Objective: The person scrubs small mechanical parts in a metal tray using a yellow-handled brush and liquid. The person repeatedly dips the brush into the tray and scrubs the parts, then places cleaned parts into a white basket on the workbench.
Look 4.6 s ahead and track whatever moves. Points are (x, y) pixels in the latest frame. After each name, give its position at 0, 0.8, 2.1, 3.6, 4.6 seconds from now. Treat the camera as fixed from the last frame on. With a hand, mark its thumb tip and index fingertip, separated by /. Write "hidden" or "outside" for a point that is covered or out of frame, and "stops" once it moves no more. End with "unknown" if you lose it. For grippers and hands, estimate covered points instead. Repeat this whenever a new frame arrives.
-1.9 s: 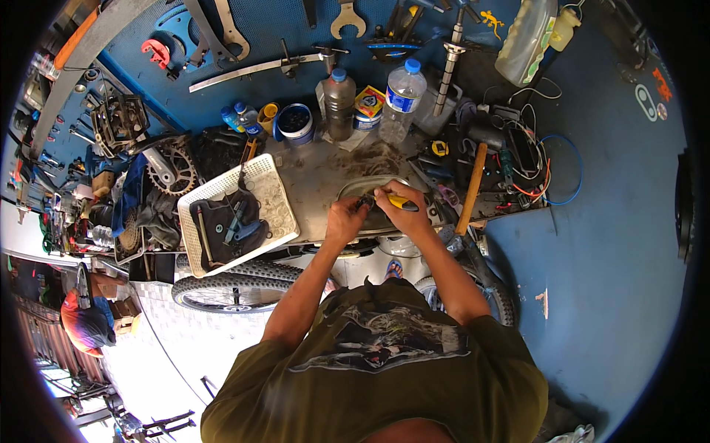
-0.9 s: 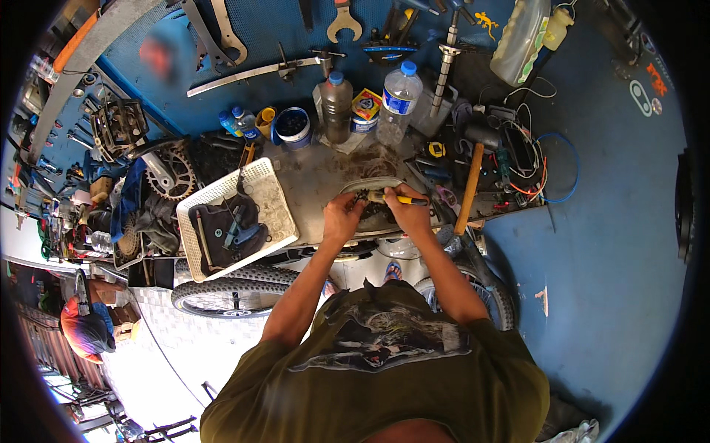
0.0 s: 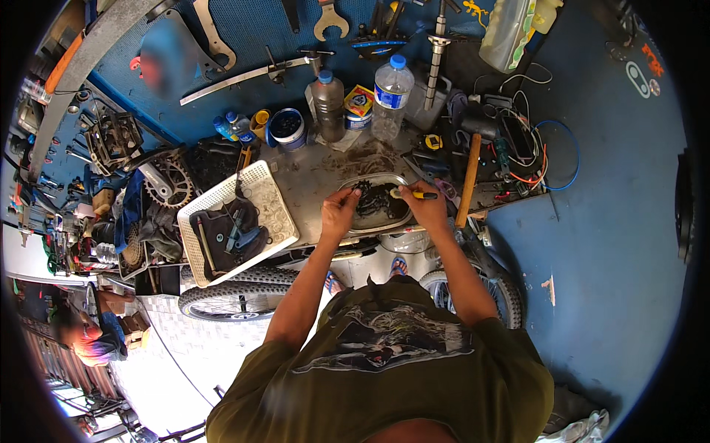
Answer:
yellow-handled brush: (415, 195) (391, 193) (394, 198) (382, 198) (400, 197)
left hand: (357, 191)/(356, 193) (356, 205)/(356, 195) (356, 202)/(356, 193) (361, 196)/(358, 190) (364, 199)/(358, 194)
right hand: (400, 190)/(406, 195) (374, 185)/(375, 195) (378, 196)/(383, 192) (373, 195)/(371, 187) (381, 195)/(381, 190)

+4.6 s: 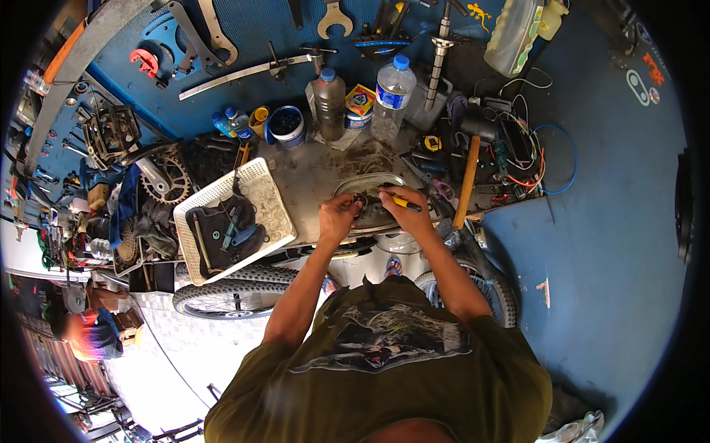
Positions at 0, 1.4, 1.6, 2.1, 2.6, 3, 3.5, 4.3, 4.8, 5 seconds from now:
right hand: (377, 197)/(378, 192) (392, 192)/(397, 194) (372, 192)/(374, 191) (375, 196)/(379, 194) (374, 197)/(378, 195) (373, 198)/(378, 195) (392, 190)/(396, 189) (378, 192)/(379, 195) (380, 190)/(384, 198) (384, 190)/(386, 197)

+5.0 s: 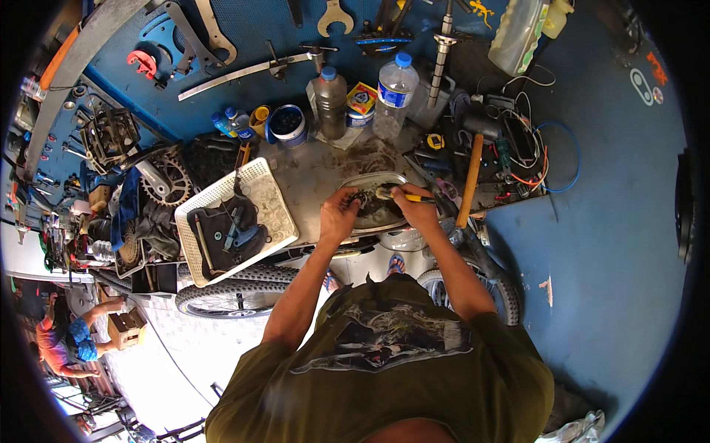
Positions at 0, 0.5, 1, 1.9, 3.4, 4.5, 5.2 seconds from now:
right hand: (386, 189)/(389, 196) (380, 187)/(381, 194) (384, 191)/(387, 199) (387, 182)/(385, 193) (385, 184)/(385, 186) (395, 192)/(402, 191) (376, 183)/(378, 184)

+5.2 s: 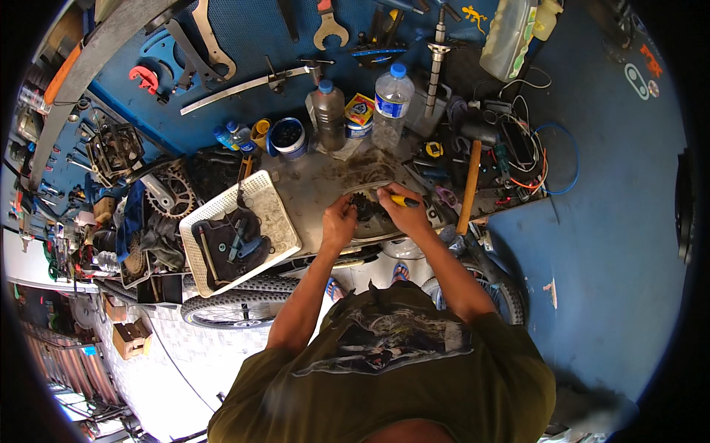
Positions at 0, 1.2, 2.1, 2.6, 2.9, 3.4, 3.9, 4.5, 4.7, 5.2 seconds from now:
yellow-handled brush: (395, 198) (410, 209) (384, 206) (402, 201) (403, 204) (390, 201) (388, 207) (408, 200) (401, 213) (394, 197)
right hand: (377, 192)/(379, 193) (398, 207)/(406, 201) (371, 198)/(379, 199) (390, 194)/(396, 200) (394, 206)/(401, 202) (374, 201)/(375, 194) (375, 202)/(376, 196) (393, 200)/(394, 195) (390, 211)/(397, 204) (376, 192)/(378, 193)

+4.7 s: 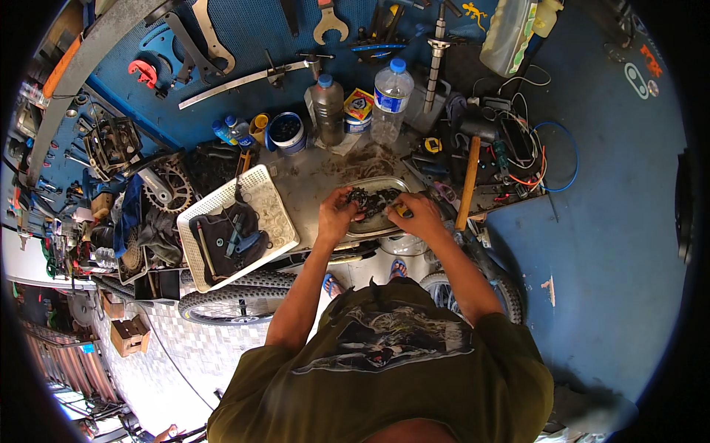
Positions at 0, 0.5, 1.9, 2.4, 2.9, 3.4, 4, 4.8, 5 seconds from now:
yellow-handled brush: (399, 209) (393, 193) (403, 209) (394, 198) (393, 199) (401, 205) (393, 195) (383, 213) (385, 207)
right hand: (389, 207)/(396, 201) (376, 188)/(378, 189) (395, 207)/(400, 201) (378, 195)/(380, 193) (378, 194)/(379, 195) (389, 208)/(391, 199) (375, 193)/(376, 189) (369, 207)/(370, 205) (370, 209)/(371, 200)

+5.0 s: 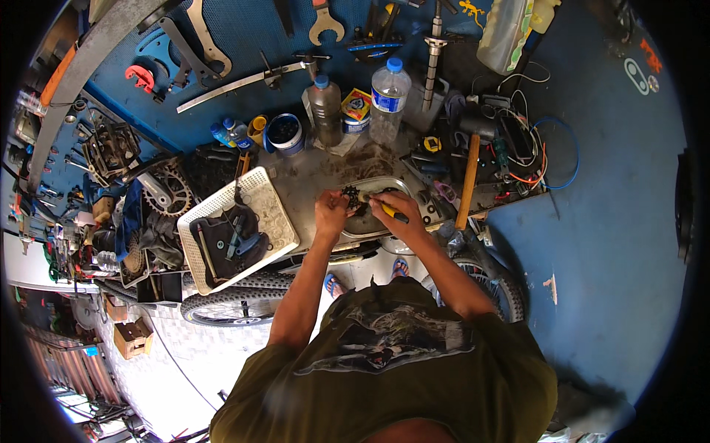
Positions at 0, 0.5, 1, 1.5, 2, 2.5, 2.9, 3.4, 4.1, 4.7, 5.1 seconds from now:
yellow-handled brush: (385, 207) (394, 207) (397, 212) (431, 204) (436, 207) (415, 197) (416, 193) (433, 199) (424, 201) (413, 214) (411, 211)
small black toothed pulley wheel: (351, 196) (353, 202) (355, 206) (367, 174) (362, 206) hidden hidden hidden hidden hidden hidden
left hand: (347, 194)/(343, 193) (348, 198)/(346, 199) (351, 202)/(351, 198) (370, 179)/(368, 171) (366, 203)/(366, 196) (220, 239)/(218, 234) (219, 218)/(218, 216) (365, 211)/(366, 194) (370, 207)/(363, 192) (365, 206)/(360, 193) (364, 212)/(361, 198)
right hand: (370, 209)/(371, 201) (375, 214)/(373, 204) (382, 208)/(382, 205) (416, 198)/(415, 197) (423, 203)/(421, 201) (404, 196)/(404, 192) (401, 190)/(403, 187) (419, 195)/(420, 190) (413, 201)/(412, 195) (403, 218)/(407, 206) (403, 215)/(407, 205)

